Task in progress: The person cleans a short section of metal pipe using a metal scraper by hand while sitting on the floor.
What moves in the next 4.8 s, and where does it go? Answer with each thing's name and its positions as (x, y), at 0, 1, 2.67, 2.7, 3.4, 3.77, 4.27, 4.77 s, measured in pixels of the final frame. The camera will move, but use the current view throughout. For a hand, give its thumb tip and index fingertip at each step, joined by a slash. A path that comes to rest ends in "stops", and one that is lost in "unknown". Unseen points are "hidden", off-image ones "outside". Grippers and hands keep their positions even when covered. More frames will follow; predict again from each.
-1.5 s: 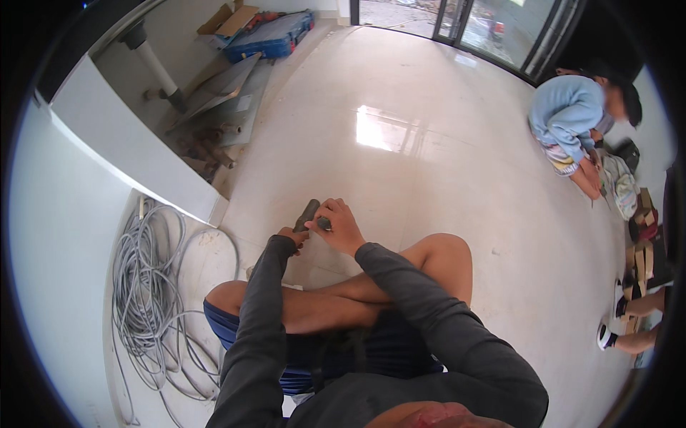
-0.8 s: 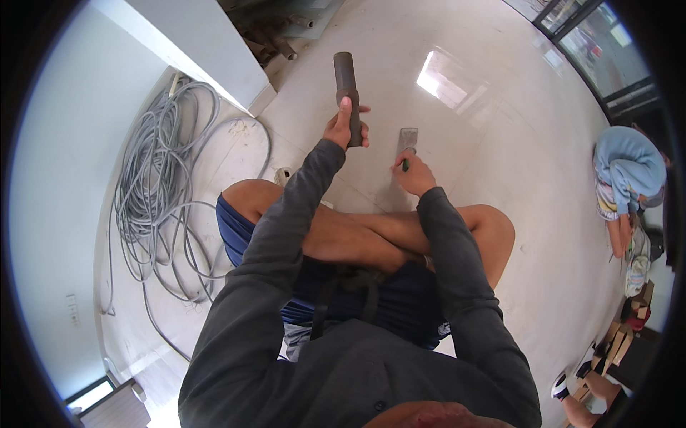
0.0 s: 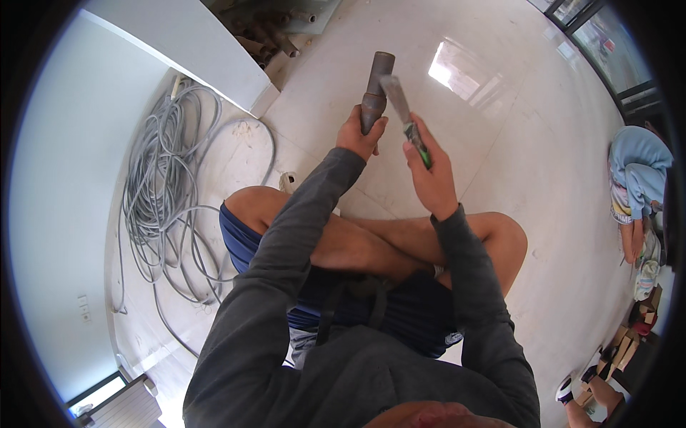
short dark metal pipe: (375, 97) (378, 93) (354, 81) (348, 80) (363, 97) (348, 92) (331, 86) (329, 90)
metal scraper with green and black handle: (408, 124) (392, 137) (387, 132) (385, 132) (389, 141) (386, 140) (382, 138) (369, 138)
left hand: (388, 121)/(376, 117) (381, 120)/(368, 110) (350, 95)/(360, 93) (338, 95)/(348, 92) (367, 122)/(363, 119) (355, 112)/(352, 117) (340, 109)/(337, 99) (340, 117)/(330, 103)
right hand: (410, 147)/(416, 119) (398, 158)/(402, 125) (404, 162)/(399, 128) (399, 159)/(394, 124) (396, 165)/(391, 129) (396, 166)/(394, 129) (393, 166)/(392, 127) (384, 166)/(379, 130)

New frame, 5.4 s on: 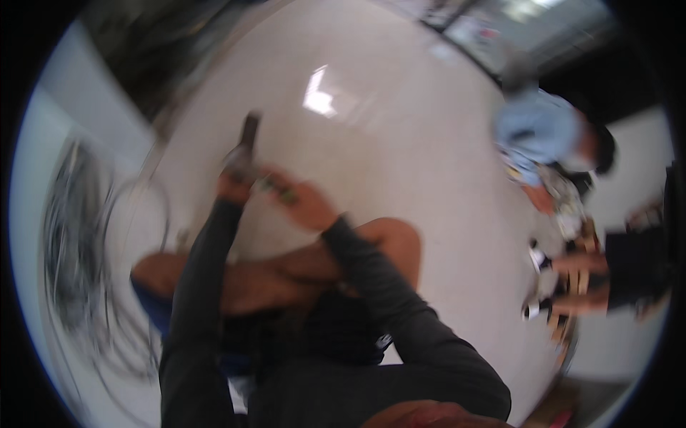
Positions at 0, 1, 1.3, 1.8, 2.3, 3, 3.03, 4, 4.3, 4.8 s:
short dark metal pipe: (245, 144) (307, 126) (306, 128) (295, 129) (258, 125) (248, 124) (251, 124) (239, 132) (256, 132) (258, 151)
metal scraper with green and black handle: (264, 181) (319, 151) (313, 156) (307, 156) (299, 158) (291, 160) (293, 160) (299, 161) (302, 162) (295, 169)
left hand: (247, 171)/(239, 160) (313, 158)/(299, 147) (307, 154)/(294, 149) (296, 153)/(287, 148) (274, 141)/(263, 143) (270, 163)/(257, 149) (271, 163)/(258, 150) (262, 161)/(254, 148) (278, 173)/(268, 162) (273, 179)/(268, 169)
right hand: (265, 195)/(261, 166) (312, 154)/(311, 141) (303, 158)/(307, 145) (302, 159)/(303, 146) (307, 173)/(309, 160) (299, 165)/(300, 161) (299, 163)/(302, 160) (305, 165)/(307, 165) (308, 168)/(311, 165) (303, 172)/(306, 170)

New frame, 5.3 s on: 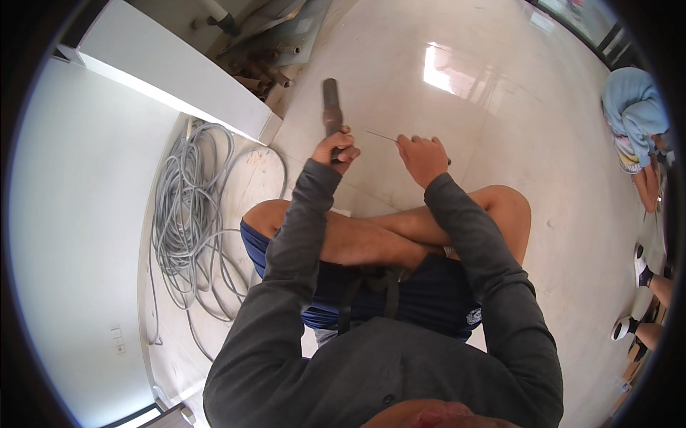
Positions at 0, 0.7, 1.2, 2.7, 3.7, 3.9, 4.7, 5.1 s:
short dark metal pipe: (333, 118) (356, 115) (280, 106) (351, 134) stops
metal scraper with green and black handle: (400, 142) (385, 136) (412, 122) (367, 131) (373, 132) (372, 133) (369, 132) (369, 139)
left hand: (350, 139)/(346, 131) (370, 145)/(367, 140) (310, 127)/(304, 126) (351, 157)/(342, 149) (359, 154)/(347, 156) (360, 152)/(348, 155) (357, 155)/(346, 157) (358, 157)/(343, 152)
right hand: (403, 144)/(406, 142) (391, 140)/(393, 138) (416, 128)/(421, 133) (369, 136)/(376, 138) (372, 137)/(378, 139) (372, 138)/(379, 139) (370, 136)/(374, 141) (365, 138)/(370, 140)

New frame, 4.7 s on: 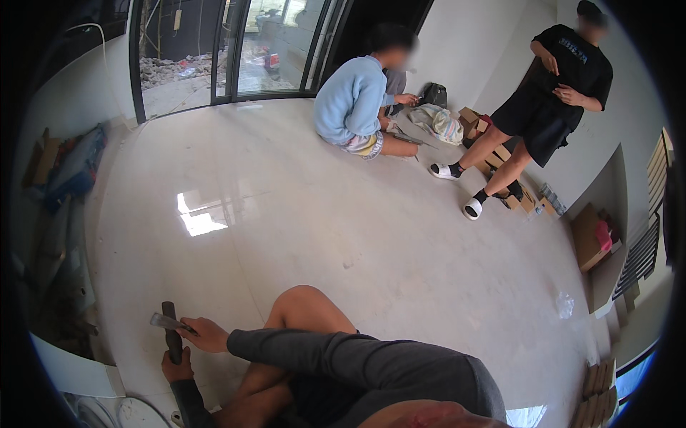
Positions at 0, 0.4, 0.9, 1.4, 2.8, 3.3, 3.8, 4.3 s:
metal scraper with green and black handle: (179, 325) (183, 331) (182, 322) (187, 315) (182, 327) (188, 300) (181, 322) (184, 320)
left hand: (186, 347)/(181, 354) (189, 349)/(176, 352) (185, 343)/(172, 345) (194, 339)/(180, 338) (176, 353)/(166, 348) (185, 343)/(175, 345) (188, 346)/(184, 343) (190, 347)/(185, 342)
right hand: (182, 328)/(187, 329) (179, 333)/(184, 331) (178, 321)/(188, 329) (184, 318)/(193, 321) (180, 330)/(188, 328) (186, 301)/(194, 316) (180, 326)/(192, 331) (182, 323)/(192, 327)

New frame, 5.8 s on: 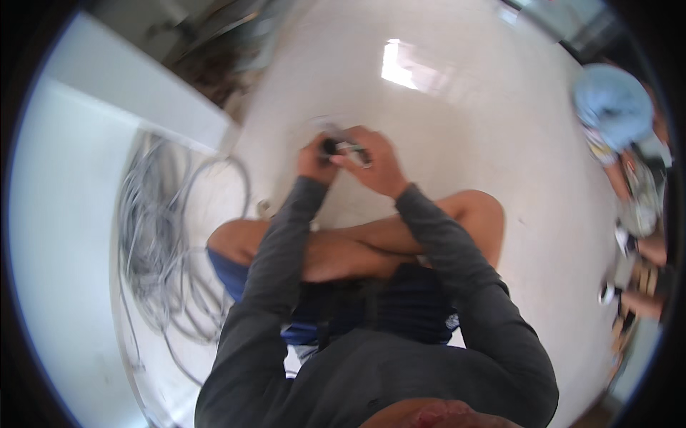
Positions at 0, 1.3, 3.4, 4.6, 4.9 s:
short dark metal pipe: (329, 148) (306, 155) (339, 141) (312, 178) (325, 186)
metal scraper with green and black handle: (347, 144) (341, 136) (372, 135) (335, 171) (345, 166)
left hand: (345, 151)/(335, 142) (323, 160)/(316, 151) (351, 146)/(342, 140) (329, 176)/(325, 170) (341, 183)/(332, 176)
right hand: (342, 156)/(347, 138) (347, 144)/(354, 145) (370, 139)/(375, 146) (336, 184)/(342, 164) (344, 178)/(351, 161)

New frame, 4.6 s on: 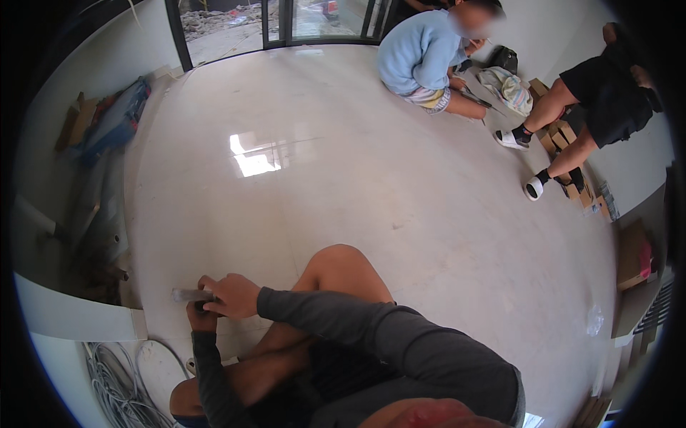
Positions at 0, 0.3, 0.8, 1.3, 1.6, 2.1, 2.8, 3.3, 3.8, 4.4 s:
short dark metal pipe: (203, 305) (211, 309) (215, 315) (214, 316) (215, 314) (180, 305) (173, 305) (176, 311) (174, 328) (173, 331)
metal scraper with green and black handle: (206, 295) (212, 288) (216, 289) (215, 286) (224, 293) (228, 272) (210, 282) (215, 289) (213, 316) (214, 321)
left hand: (214, 298)/(209, 294) (221, 301)/(212, 299) (225, 313)/(211, 305) (227, 320)/(211, 310) (228, 312)/(215, 308) (156, 314)/(169, 310) (156, 315)/(168, 309) (154, 317)/(168, 314) (147, 328)/(161, 324) (151, 320)/(160, 326)
right hand: (212, 306)/(208, 287) (215, 298)/(215, 281) (219, 299)/(216, 282) (221, 298)/(218, 281) (229, 303)/(222, 280) (219, 276)/(222, 275) (211, 289)/(218, 292) (218, 297)/(225, 289) (213, 323)/(220, 315) (211, 328)/(218, 318)

